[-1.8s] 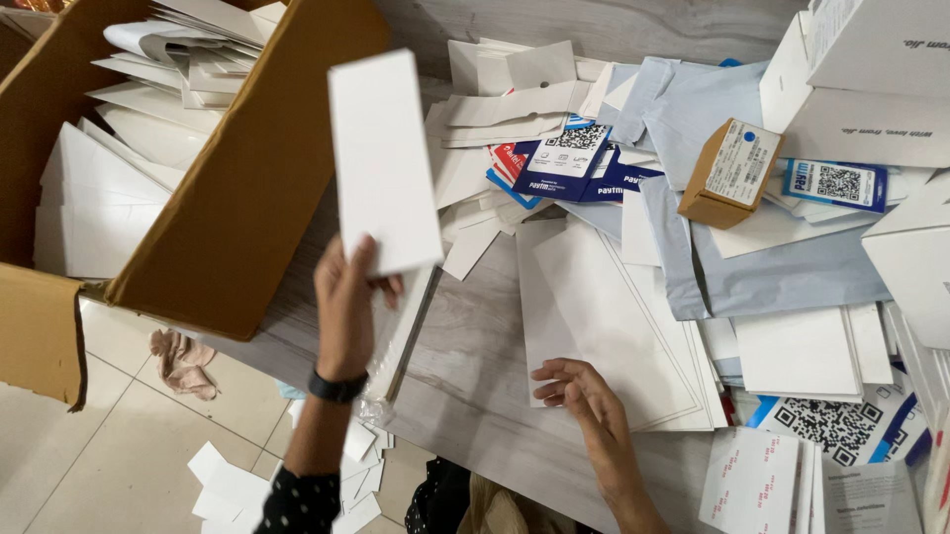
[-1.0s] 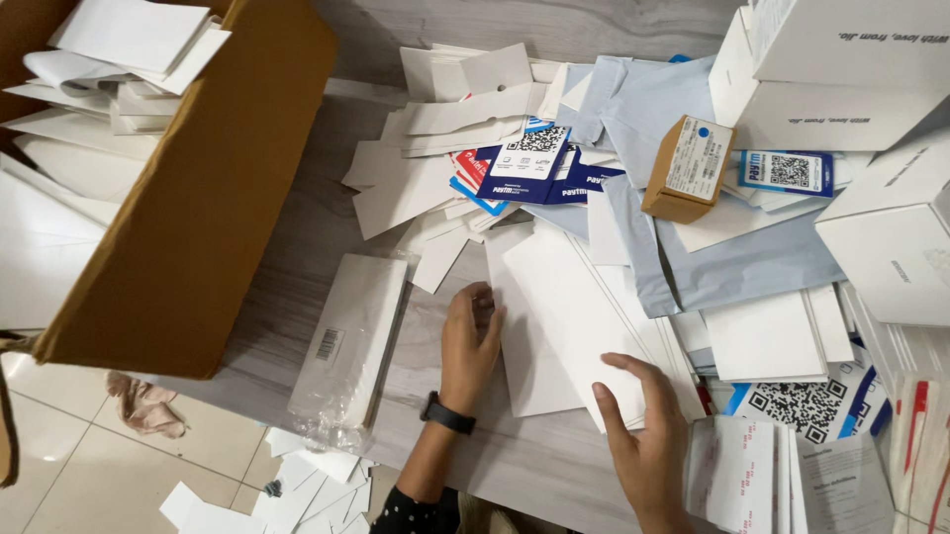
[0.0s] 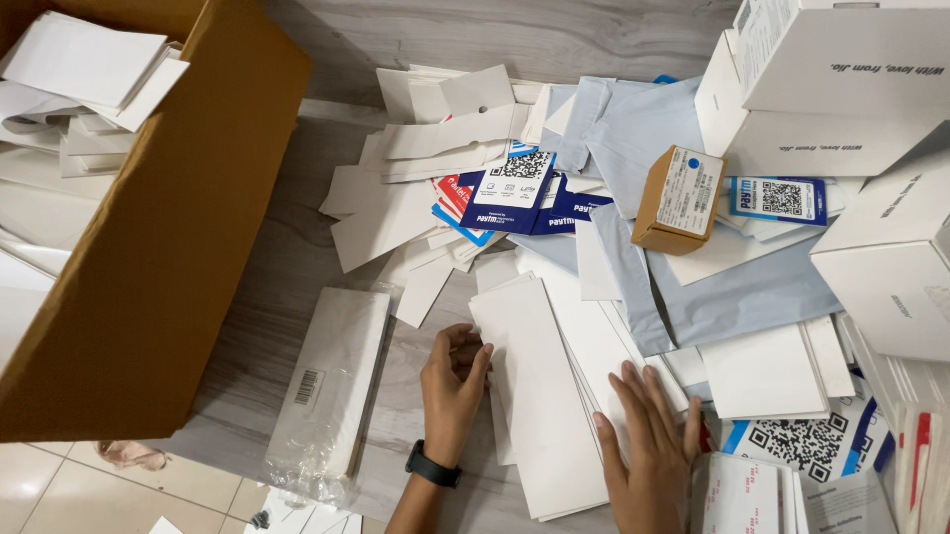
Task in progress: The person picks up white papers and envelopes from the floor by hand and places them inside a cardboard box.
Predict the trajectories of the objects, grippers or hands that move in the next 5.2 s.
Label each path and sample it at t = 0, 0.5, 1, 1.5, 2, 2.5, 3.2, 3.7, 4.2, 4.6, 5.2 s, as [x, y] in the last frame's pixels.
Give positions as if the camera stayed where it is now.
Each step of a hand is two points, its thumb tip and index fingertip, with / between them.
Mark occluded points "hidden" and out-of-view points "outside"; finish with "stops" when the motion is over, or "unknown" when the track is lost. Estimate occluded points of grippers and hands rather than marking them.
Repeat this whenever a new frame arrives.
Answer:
stack of white paper sheets: [537, 393] [530, 398] [542, 428] [497, 427] [495, 429] [509, 439] [510, 431] [600, 427] [570, 413] [579, 353] [479, 358]
left hand: [488, 349]/[473, 330] [489, 345]/[468, 323] [512, 367]/[501, 344] [468, 346]/[458, 329] [471, 345]/[453, 320] [499, 356]/[484, 331] [450, 351]/[434, 340] [547, 434]/[547, 415] [556, 423]/[537, 384] [567, 426]/[553, 423] [453, 436]/[469, 399]
right hand: [602, 416]/[618, 377] [566, 429]/[587, 379] [571, 430]/[594, 381] [550, 448]/[556, 412] [560, 439]/[563, 406] [565, 440]/[573, 407] [552, 469]/[578, 404] [606, 434]/[615, 388] [609, 424]/[611, 385] [615, 415]/[605, 390] [555, 434]/[524, 430]

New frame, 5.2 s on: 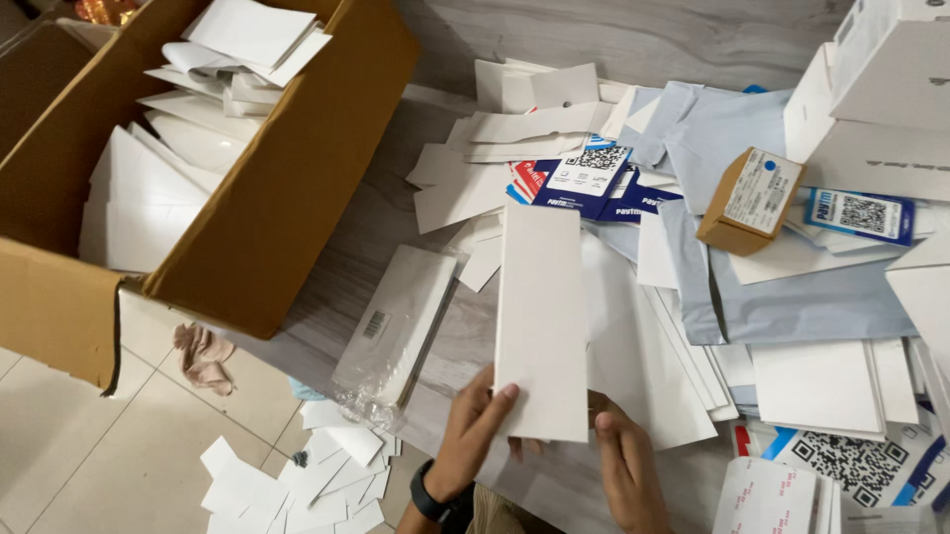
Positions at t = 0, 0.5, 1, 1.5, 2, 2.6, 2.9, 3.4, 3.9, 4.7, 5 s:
stack of white paper sheets: [540, 322] [204, 104] [195, 136] stops
stack of white paper sheets: [631, 349] [631, 349] [631, 349] [621, 317] [582, 337] [582, 341] [582, 345] [584, 346] [582, 352] [519, 373] [498, 359]
left hand: [508, 386]/[524, 360] [193, 125]/[213, 160] [460, 271]/[450, 265] [559, 346]/[540, 320] [553, 347]/[539, 344] [542, 343]/[536, 353] [543, 341]/[534, 355] [546, 342]/[537, 350] [546, 344]/[535, 354] [501, 357]/[500, 354] [489, 371]/[484, 357]
right hand: [601, 407]/[570, 403] [562, 407]/[543, 399] [588, 401]/[577, 386] [638, 404]/[663, 374] [596, 419]/[600, 396] [632, 406]/[656, 374] [609, 415]/[617, 386] [628, 408]/[676, 369] [608, 420]/[622, 382] [603, 425]/[608, 386] [608, 419]/[598, 379]

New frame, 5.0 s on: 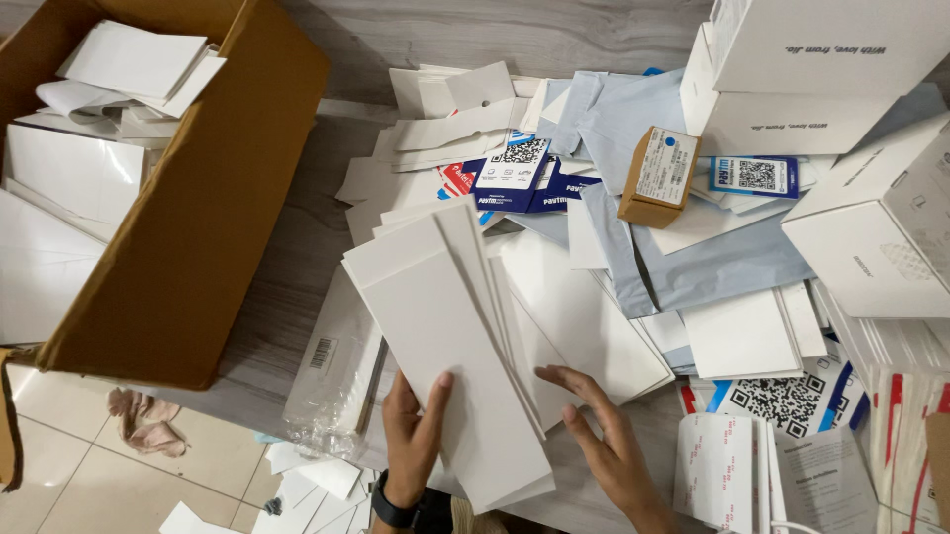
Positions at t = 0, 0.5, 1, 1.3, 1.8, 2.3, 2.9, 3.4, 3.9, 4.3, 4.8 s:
stack of white paper sheets: [448, 363] [577, 370] [576, 373] [567, 342] [590, 315] [374, 260] [61, 269] stops
stack of white paper sheets: hidden [493, 326] [493, 326] [493, 326] [493, 326] [493, 326] [493, 326] [493, 326] [523, 320] [516, 335] [511, 321]
left hand: [445, 377]/[440, 363] [550, 386]/[534, 361] [552, 387]/[538, 355] [532, 393]/[519, 361] [531, 407]/[538, 384] [358, 347]/[381, 331] [148, 258]/[181, 240] [468, 348]/[456, 331] [488, 350]/[461, 324] [501, 360]/[481, 325] [494, 356]/[473, 329]
right hand: [562, 404]/[550, 367] [575, 391]/[575, 352] [579, 394]/[579, 354] [577, 392]/[572, 360] [585, 392]/[584, 359] [557, 392]/[526, 367] [555, 394]/[525, 372] [537, 399]/[553, 360] [502, 430]/[528, 368] [555, 389]/[621, 346] [556, 395]/[602, 349]

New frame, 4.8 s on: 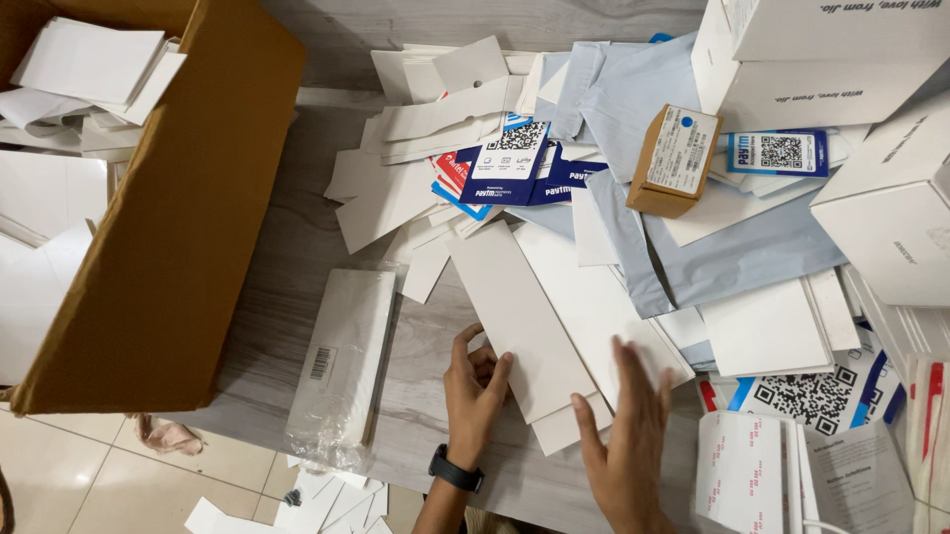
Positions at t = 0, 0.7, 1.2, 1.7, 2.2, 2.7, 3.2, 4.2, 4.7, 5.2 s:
stack of white paper sheets: [524, 329] [511, 335] [508, 332] [511, 334] [513, 344] [487, 346] [504, 356] [516, 372] stops
left hand: [506, 355]/[483, 326] [502, 352]/[480, 333] [476, 355]/[473, 329] [480, 358]/[489, 359] [496, 351]/[496, 332] [478, 354]/[467, 340] [493, 354]/[482, 342] [500, 352]/[475, 327] [497, 353]/[474, 323] [490, 350]/[467, 324]
right hand: [576, 399]/[624, 347] [560, 402]/[613, 346] [553, 406]/[602, 352] [559, 410]/[572, 355] [551, 417]/[537, 388] [566, 396]/[619, 348] [554, 406]/[587, 359] [560, 409]/[577, 374] [557, 411]/[573, 373] [555, 414]/[565, 375]

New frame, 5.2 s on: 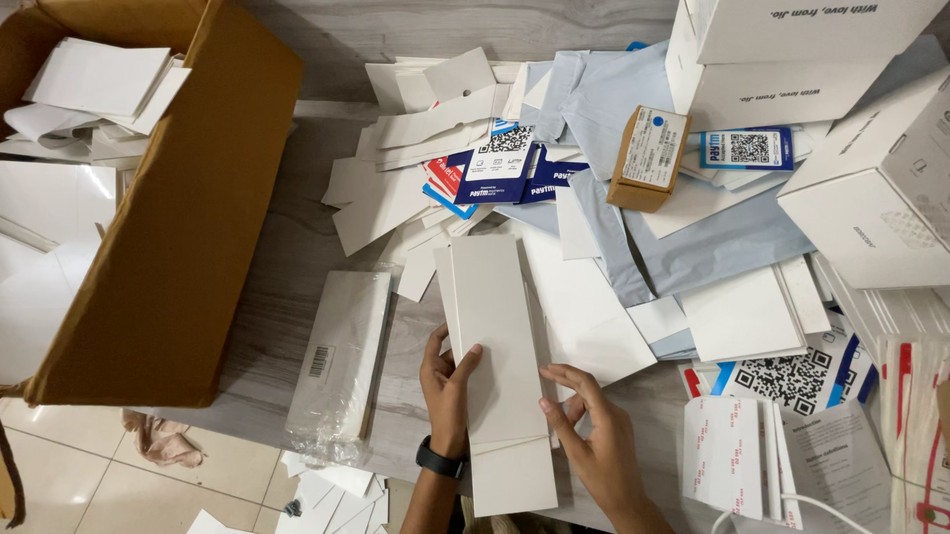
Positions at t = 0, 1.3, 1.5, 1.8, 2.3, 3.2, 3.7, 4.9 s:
stack of white paper sheets: [497, 365] [524, 363] [512, 346] [533, 315] [571, 354] [571, 353] [594, 383] [582, 355]
left hand: [479, 347]/[457, 323] [491, 361]/[474, 325] [493, 374]/[464, 331] [503, 382]/[495, 351] [527, 384]/[510, 338] [539, 393]/[529, 363] [555, 400]/[533, 355] [544, 404]/[529, 359]
right hand: [541, 404]/[550, 367] [577, 397]/[567, 361] [571, 409]/[572, 368] [585, 384]/[580, 355] [594, 382]/[590, 345] [570, 413]/[585, 360] [560, 421]/[602, 365] [571, 405]/[578, 374]

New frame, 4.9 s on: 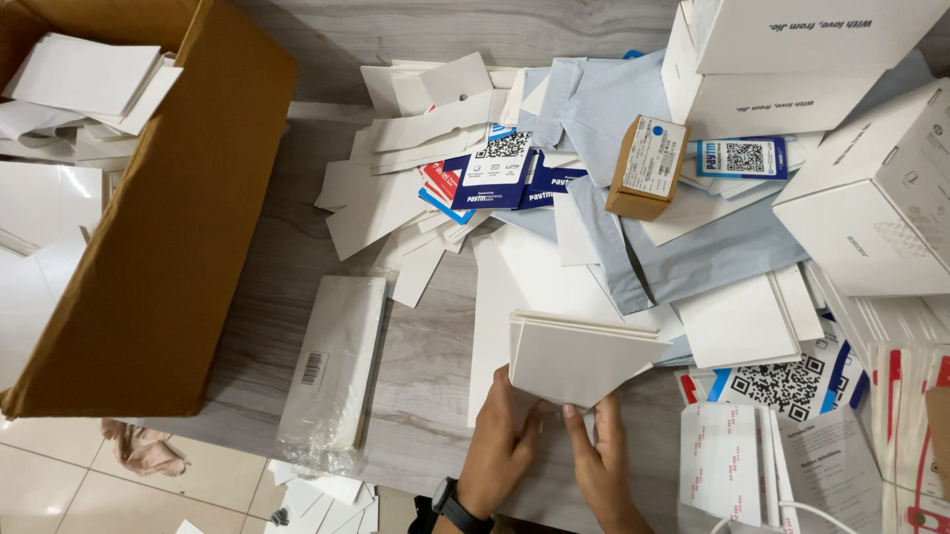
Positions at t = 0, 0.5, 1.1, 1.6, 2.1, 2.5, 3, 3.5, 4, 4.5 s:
stack of white paper sheets: [579, 359] [585, 338] [551, 342] [239, 247] [7, 298] stops
stack of white paper sheets: [520, 289] [520, 289] [520, 289] [520, 289] [520, 289] [520, 289] [522, 323] [518, 322] [531, 353] [526, 356]
left hand: [542, 408]/[526, 363] [537, 410]/[520, 372] [512, 425]/[510, 391] [229, 348]/[237, 312] [240, 286]/[273, 273] [491, 353]/[467, 335] [497, 349]/[484, 336] stops
right hand: [567, 409]/[574, 378] [568, 404]/[581, 366] [551, 420]/[551, 379] [548, 410]/[525, 392] [552, 411]/[527, 391] [579, 397]/[604, 357] [547, 411]/[542, 394] [538, 419]/[553, 369] [568, 405]/[585, 364] [553, 408]/[566, 368]

